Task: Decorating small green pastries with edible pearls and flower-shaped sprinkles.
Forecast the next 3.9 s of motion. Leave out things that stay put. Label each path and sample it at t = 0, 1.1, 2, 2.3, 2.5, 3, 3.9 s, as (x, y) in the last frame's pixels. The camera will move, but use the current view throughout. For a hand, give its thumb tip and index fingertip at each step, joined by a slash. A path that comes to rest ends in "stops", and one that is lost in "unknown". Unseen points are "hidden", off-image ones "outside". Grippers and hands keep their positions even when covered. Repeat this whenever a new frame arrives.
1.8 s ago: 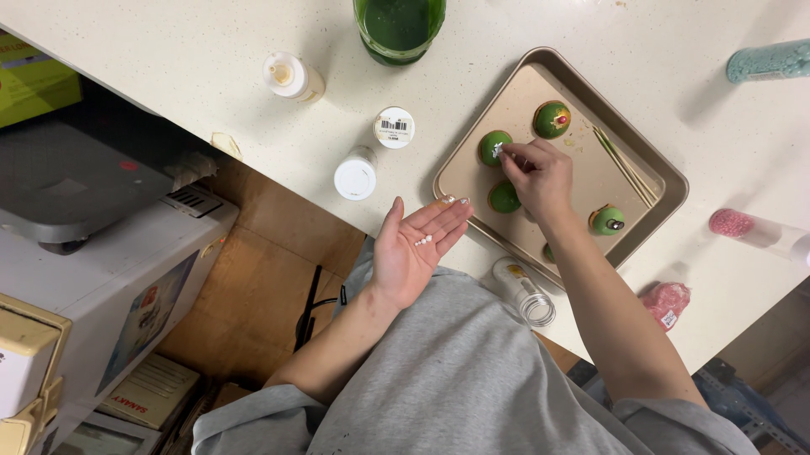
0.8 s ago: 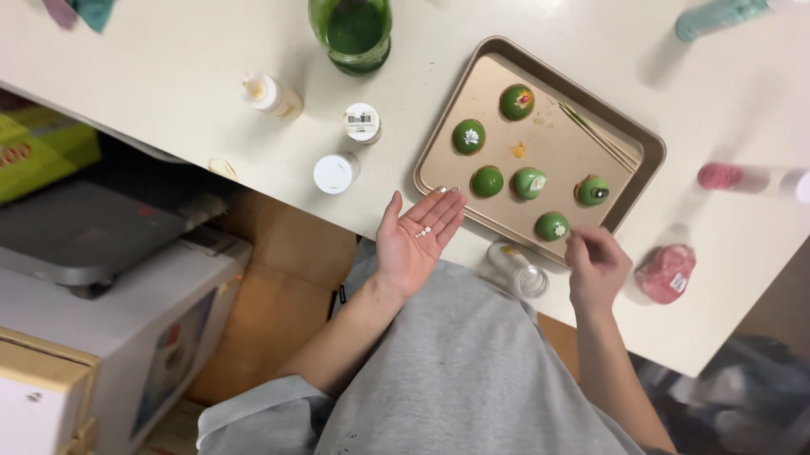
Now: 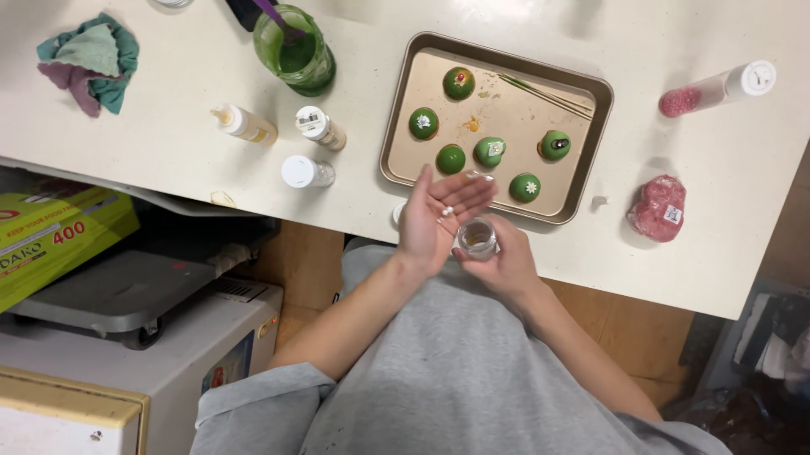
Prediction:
clear sprinkle jar: (476, 238) (478, 239) (457, 224) (449, 227) (448, 250) (401, 233) (470, 245)
white cap with barcode sticker: (400, 216) (400, 216) hidden hidden hidden hidden (499, 245)
left hand: (422, 169)/(475, 175) (450, 219)/(521, 183) (390, 213)/(493, 129) (403, 189)/(473, 155) (440, 263)/(443, 170) (393, 248)/(400, 196) (432, 245)/(462, 208)
right hand: (455, 254)/(468, 224) (458, 255)/(474, 214) (435, 241)/(454, 199) (420, 245)/(439, 210) (428, 270)/(445, 228) (414, 246)/(422, 211) (490, 251)/(509, 202)

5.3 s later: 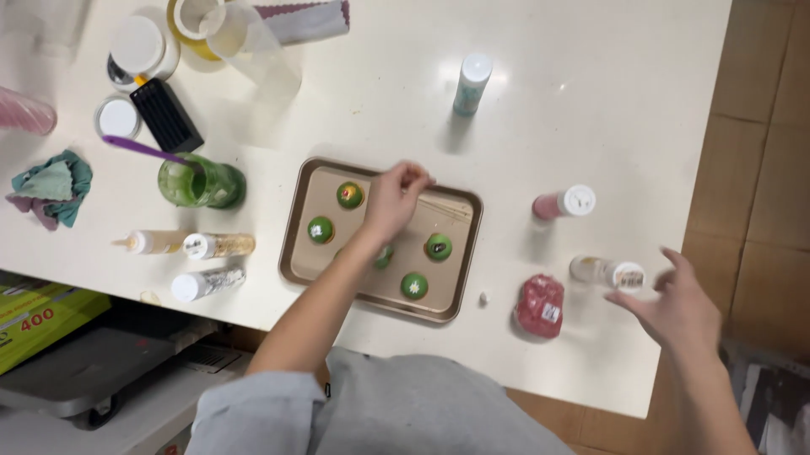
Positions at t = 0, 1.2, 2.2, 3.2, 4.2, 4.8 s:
jar of teal pearls: (471, 88) (363, 335) (261, 359) (225, 395) (271, 316) (266, 303)
plain white jar cap: (476, 67) (421, 309) (307, 361) (299, 377) (329, 337) (347, 314)
left hand: (427, 177)/(426, 179) (373, 342)/(370, 313) (258, 372)/(267, 345) (218, 404)/(222, 369) (293, 318)/(276, 295) (291, 352)/(290, 335)
right hand: (609, 301)/(668, 254) (403, 360)/(375, 313) (283, 382)/(289, 354) (275, 398)/(284, 366) (306, 351)/(336, 318) (337, 327)/(355, 300)

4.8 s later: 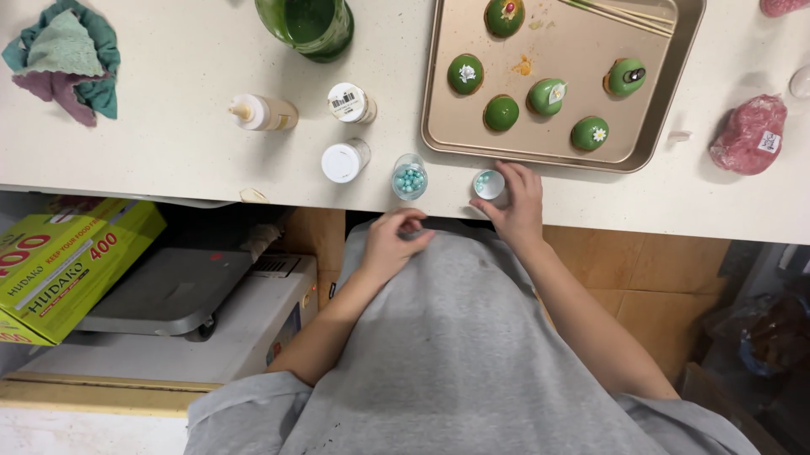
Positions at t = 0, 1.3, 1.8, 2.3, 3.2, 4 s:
plain white jar cap: (489, 185) (475, 195) stops
left hand: (431, 235)/(422, 217) (476, 218)/(468, 183) (470, 204)/(452, 185) (474, 213)/(453, 196) (474, 212)/(455, 195) (473, 219)/(451, 201)
right hand: (474, 202)/(497, 166) (500, 177)/(503, 173) (507, 139)/(510, 131) (498, 143)/(502, 132) (498, 147)/(500, 136) (519, 167)/(524, 162)

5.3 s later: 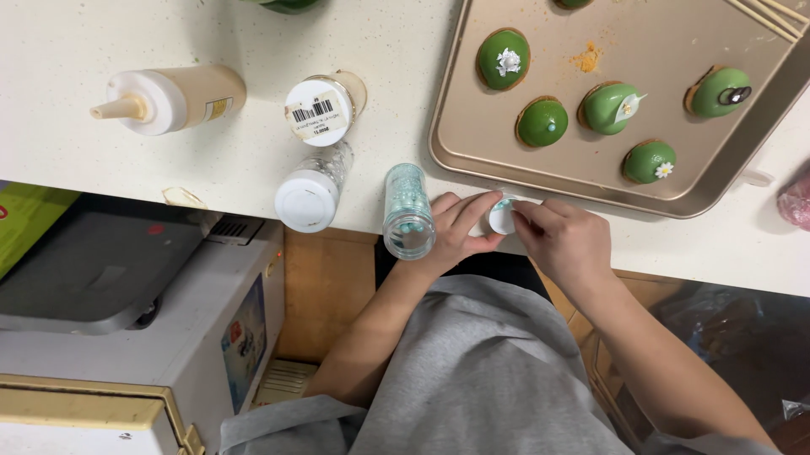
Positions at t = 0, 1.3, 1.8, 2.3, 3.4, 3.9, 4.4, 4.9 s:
plain white jar cap: (502, 216) (502, 208) (500, 209) (500, 207) (501, 209) (498, 211) (487, 210) (487, 213)
large teal pearl: hidden (557, 118) (550, 111) (549, 110) (550, 113) (539, 125) stops
left hand: (499, 224)/(498, 191) (495, 219)/(488, 187) (494, 219)/(486, 191) (496, 222)/(485, 189) (497, 223)/(486, 191) (493, 221)/(483, 193) (485, 218)/(477, 186) (479, 225)/(477, 190)
right hand: (515, 216)/(519, 210) (555, 138)/(568, 132) (552, 132)/(559, 121) (551, 132)/(559, 122) (553, 134)/(560, 124) (570, 153)/(578, 146) (496, 217)/(496, 206) (499, 224)/(502, 212)

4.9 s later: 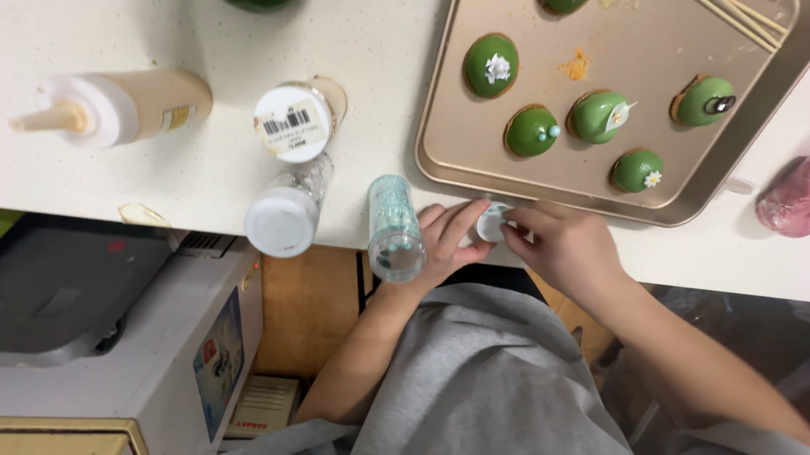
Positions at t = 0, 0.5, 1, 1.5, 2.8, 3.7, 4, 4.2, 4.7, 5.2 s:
right hand: (507, 233)/(510, 220) (534, 170)/(548, 160) (526, 168)/(541, 156) (525, 164)/(537, 154) (529, 161)/(540, 155) (535, 172)/(551, 162) (554, 222)/(572, 223) (538, 288)/(541, 291) (523, 256)/(527, 252) (492, 234)/(499, 231)

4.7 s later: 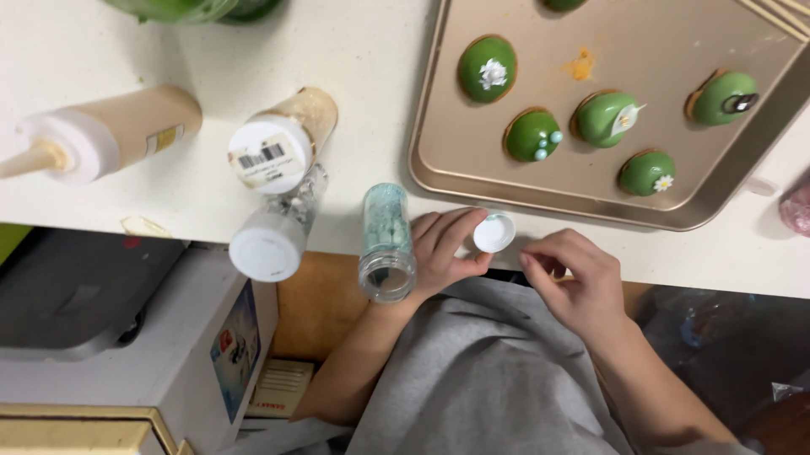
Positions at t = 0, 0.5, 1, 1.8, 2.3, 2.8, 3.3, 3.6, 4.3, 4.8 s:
plain white jar cap: (492, 233) (492, 230) (514, 209) stops
small teal pearl: hidden hidden (531, 233) (530, 147) (536, 139) (542, 132) (549, 124) stops
left hand: (486, 238)/(481, 209) (490, 241)/(481, 207) (503, 259)/(486, 223) (526, 157)/(525, 138) (530, 141)/(530, 124) (528, 145)/(533, 128) (524, 144)/(536, 119) (525, 145)/(538, 124) stops
right hand: (523, 256)/(527, 252) (492, 233)/(499, 230) (535, 238)/(541, 223) (560, 254)/(580, 233) (564, 202)/(580, 188) (564, 192)/(580, 182) stops

